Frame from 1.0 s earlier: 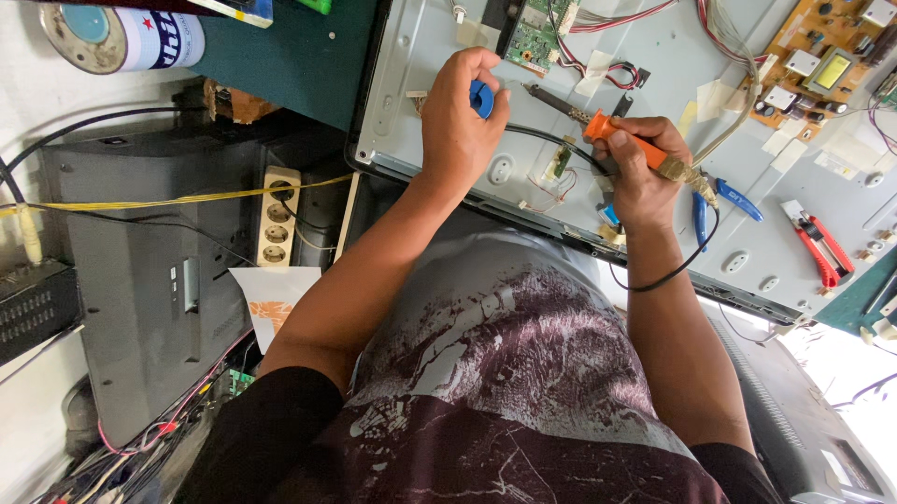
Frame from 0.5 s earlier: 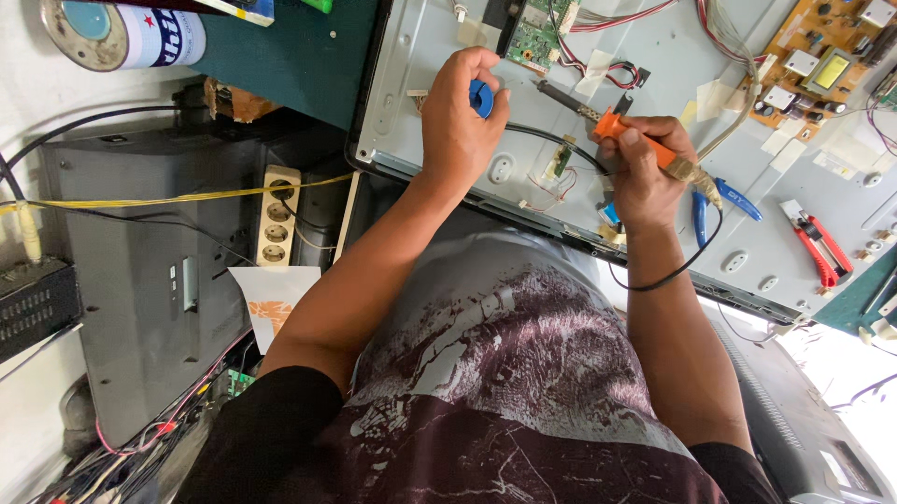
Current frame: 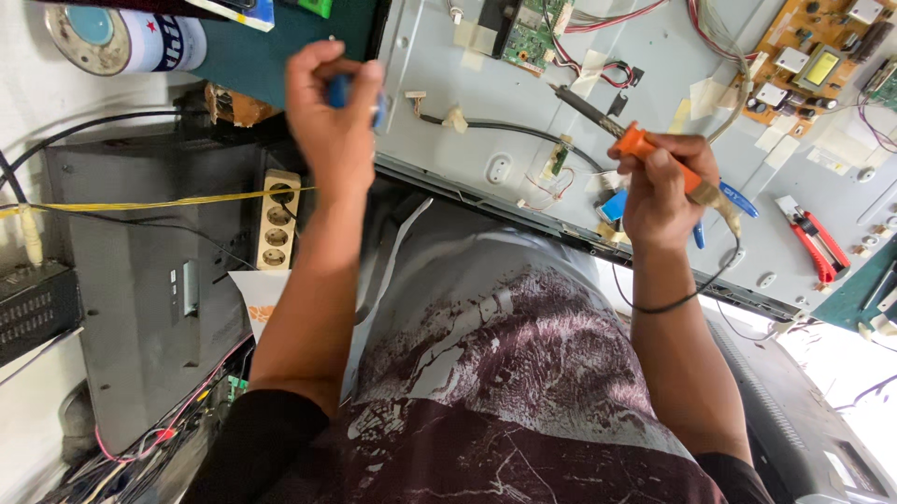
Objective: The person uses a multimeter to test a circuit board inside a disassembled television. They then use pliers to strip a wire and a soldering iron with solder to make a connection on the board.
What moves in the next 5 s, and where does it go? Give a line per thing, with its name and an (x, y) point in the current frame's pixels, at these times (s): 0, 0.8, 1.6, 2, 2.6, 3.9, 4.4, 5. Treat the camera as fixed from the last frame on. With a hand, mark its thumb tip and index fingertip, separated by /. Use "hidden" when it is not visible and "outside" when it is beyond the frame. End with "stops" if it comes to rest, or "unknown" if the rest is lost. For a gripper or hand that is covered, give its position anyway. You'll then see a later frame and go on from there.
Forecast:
orange soldering iron: (636, 143) (727, 223) (763, 315) (714, 424) (715, 280) (648, 293) (629, 214) (604, 150)
blue solder spool: (353, 95) (335, 96) (498, 111) (489, 122) (565, 247) (558, 256) (507, 216) (459, 93)
left hand: (377, 71)/(344, 51) (355, 101)/(324, 64) (507, 129)/(515, 77) (503, 138)/(482, 94) (562, 280)/(576, 212) (572, 277)/(562, 226) (552, 257)/(538, 217) (492, 85)/(465, 64)
right hand: (657, 151)/(651, 146) (741, 241)/(741, 231) (768, 323)/(764, 337) (726, 432)/(725, 433) (636, 306)/(692, 316) (603, 329)/(629, 327) (587, 256)/(604, 246) (612, 169)/(621, 159)

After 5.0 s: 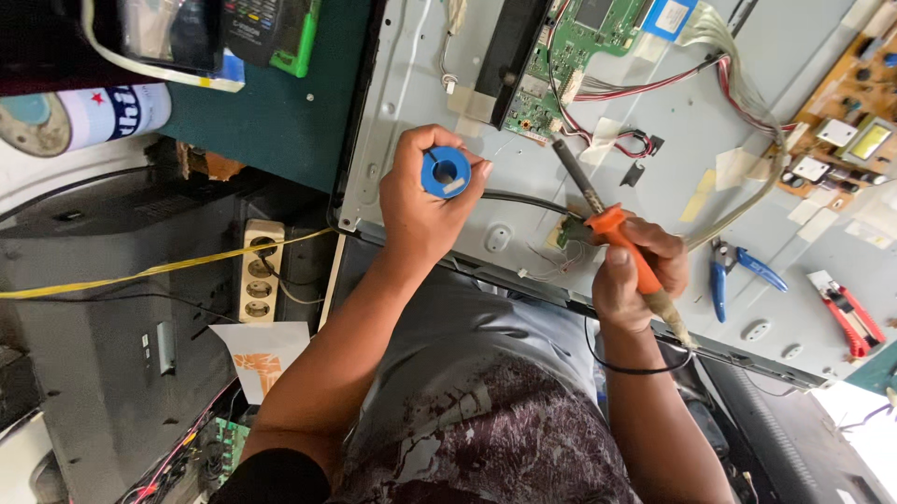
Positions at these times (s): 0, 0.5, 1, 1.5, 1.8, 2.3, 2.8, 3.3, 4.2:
orange soldering iron: (610, 225) (586, 221) (581, 218) (582, 218) (582, 217) (586, 219) (582, 217) (583, 217) (637, 245)
right hand: (619, 249)/(629, 236) (587, 242)/(600, 230) (580, 239)/(595, 226) (579, 238)/(594, 224) (580, 238)/(594, 224) (588, 240)/(599, 225) (581, 238)/(595, 224) (582, 239)/(595, 225) (646, 276)/(650, 257)

